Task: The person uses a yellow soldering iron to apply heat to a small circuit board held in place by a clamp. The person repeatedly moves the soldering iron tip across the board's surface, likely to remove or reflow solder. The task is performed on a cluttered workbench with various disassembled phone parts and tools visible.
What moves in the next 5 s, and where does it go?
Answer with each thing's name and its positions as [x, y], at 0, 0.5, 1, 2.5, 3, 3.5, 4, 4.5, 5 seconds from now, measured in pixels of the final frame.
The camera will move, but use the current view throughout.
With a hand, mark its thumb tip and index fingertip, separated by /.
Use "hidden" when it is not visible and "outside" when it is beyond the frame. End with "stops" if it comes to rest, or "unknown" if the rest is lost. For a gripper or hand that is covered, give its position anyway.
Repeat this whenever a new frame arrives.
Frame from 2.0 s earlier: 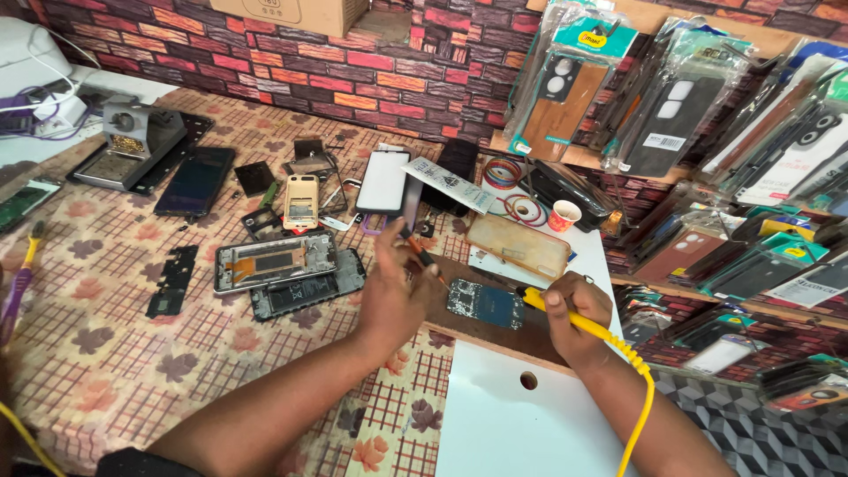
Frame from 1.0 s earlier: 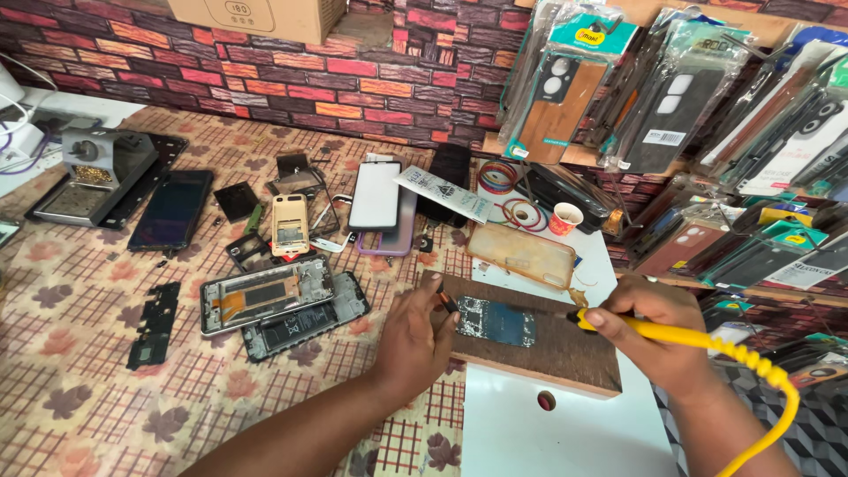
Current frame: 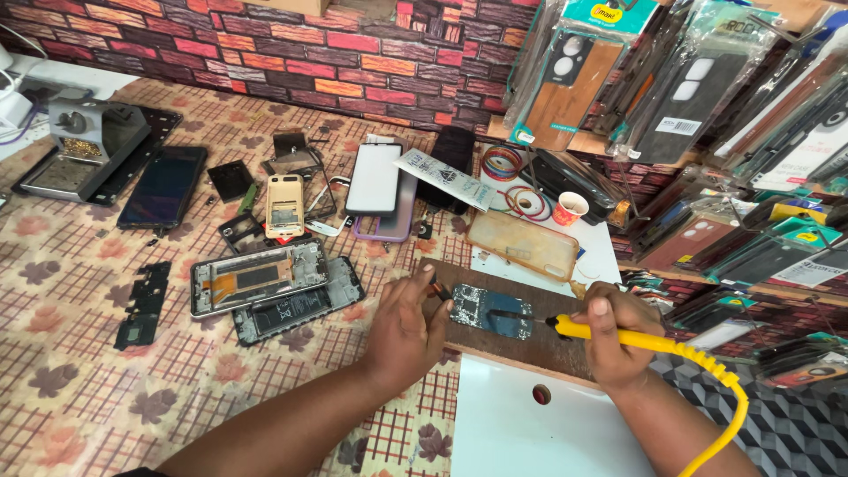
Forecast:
yellow soldering iron: [599, 333] [569, 326] [573, 324] [561, 325] stops
right hand: [600, 299]/[584, 317] [560, 310]/[561, 322] [566, 311]/[563, 317] [551, 314]/[542, 313] [545, 313]/[545, 316] [537, 300]/[551, 312] [539, 301]/[552, 307] [535, 302]/[550, 312] [539, 303]/[558, 317]

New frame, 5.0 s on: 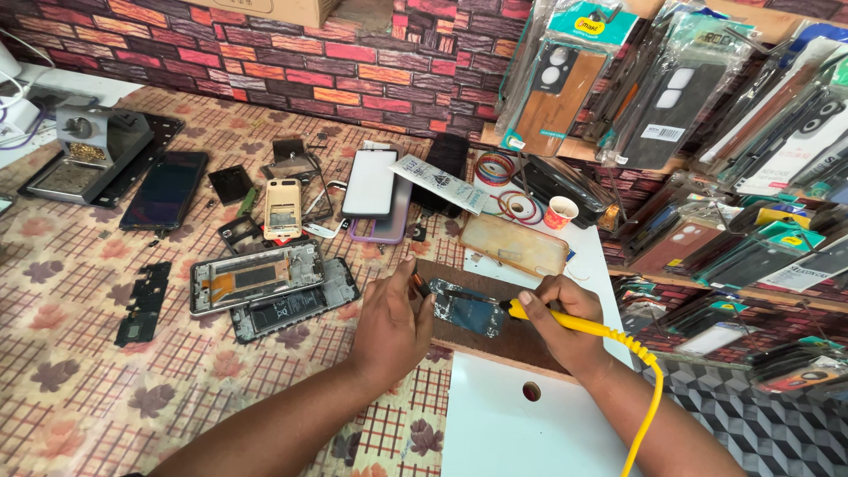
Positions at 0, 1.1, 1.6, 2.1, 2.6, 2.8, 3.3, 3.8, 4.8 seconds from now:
yellow soldering iron: [549, 317] [545, 316] [545, 315] [546, 315] [544, 314] [544, 317] [531, 344] [542, 320] [540, 317]
right hand: [524, 298]/[542, 311] [520, 299]/[538, 311] [522, 298]/[537, 310] [522, 299]/[538, 310] [520, 300]/[536, 311] [518, 300]/[536, 313] [500, 326]/[527, 334] [518, 301]/[536, 313] [515, 299]/[532, 310]

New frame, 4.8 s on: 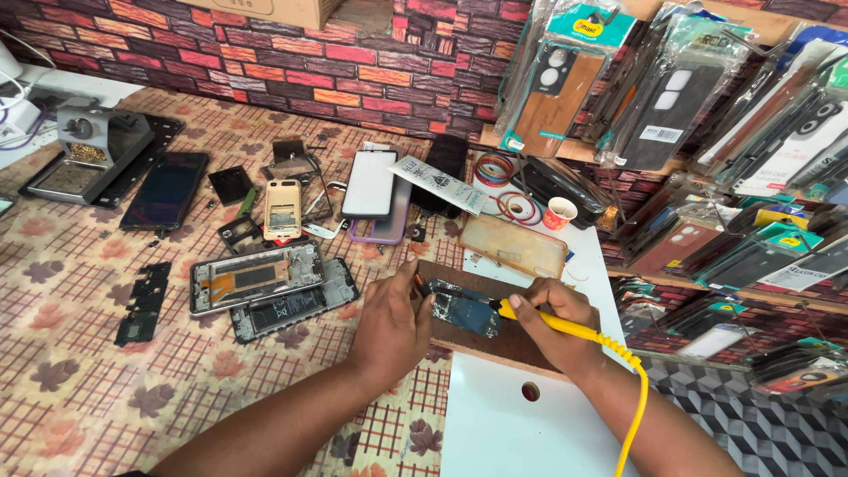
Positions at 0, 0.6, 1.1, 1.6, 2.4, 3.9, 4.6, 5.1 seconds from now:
yellow soldering iron: [539, 318] [541, 314] [541, 314] [529, 334] [540, 313] [553, 272] [545, 268] [541, 269]
right hand: [514, 300]/[531, 311] [521, 296]/[534, 307] [518, 295]/[531, 306] [503, 316]/[528, 324] [520, 296]/[534, 307] [555, 267]/[540, 264] [548, 262]/[534, 258] [541, 265]/[529, 260]

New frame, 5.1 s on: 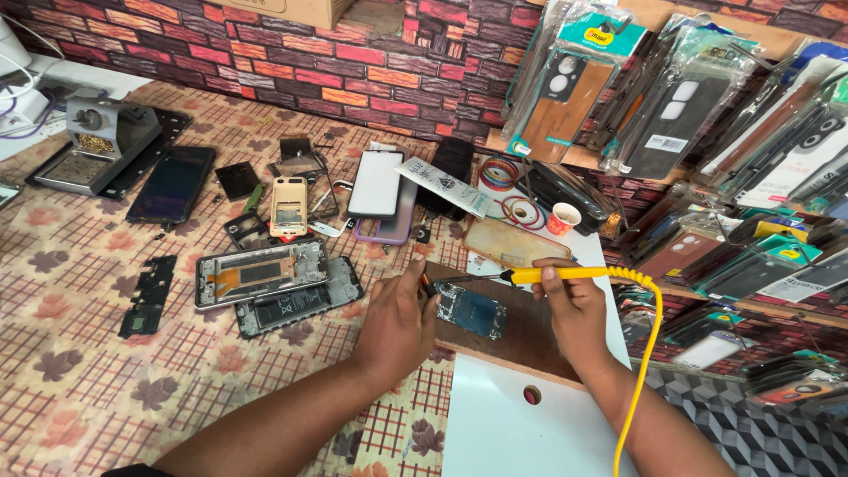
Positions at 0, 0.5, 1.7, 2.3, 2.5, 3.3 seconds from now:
yellow soldering iron: [547, 274] [544, 288] [536, 309] [549, 286] [547, 288] [547, 293]
right hand: [547, 271]/[535, 266] [539, 290]/[530, 278] [528, 314]/[525, 298] [548, 287]/[539, 276] [546, 288]/[537, 278] [544, 294]/[536, 283]

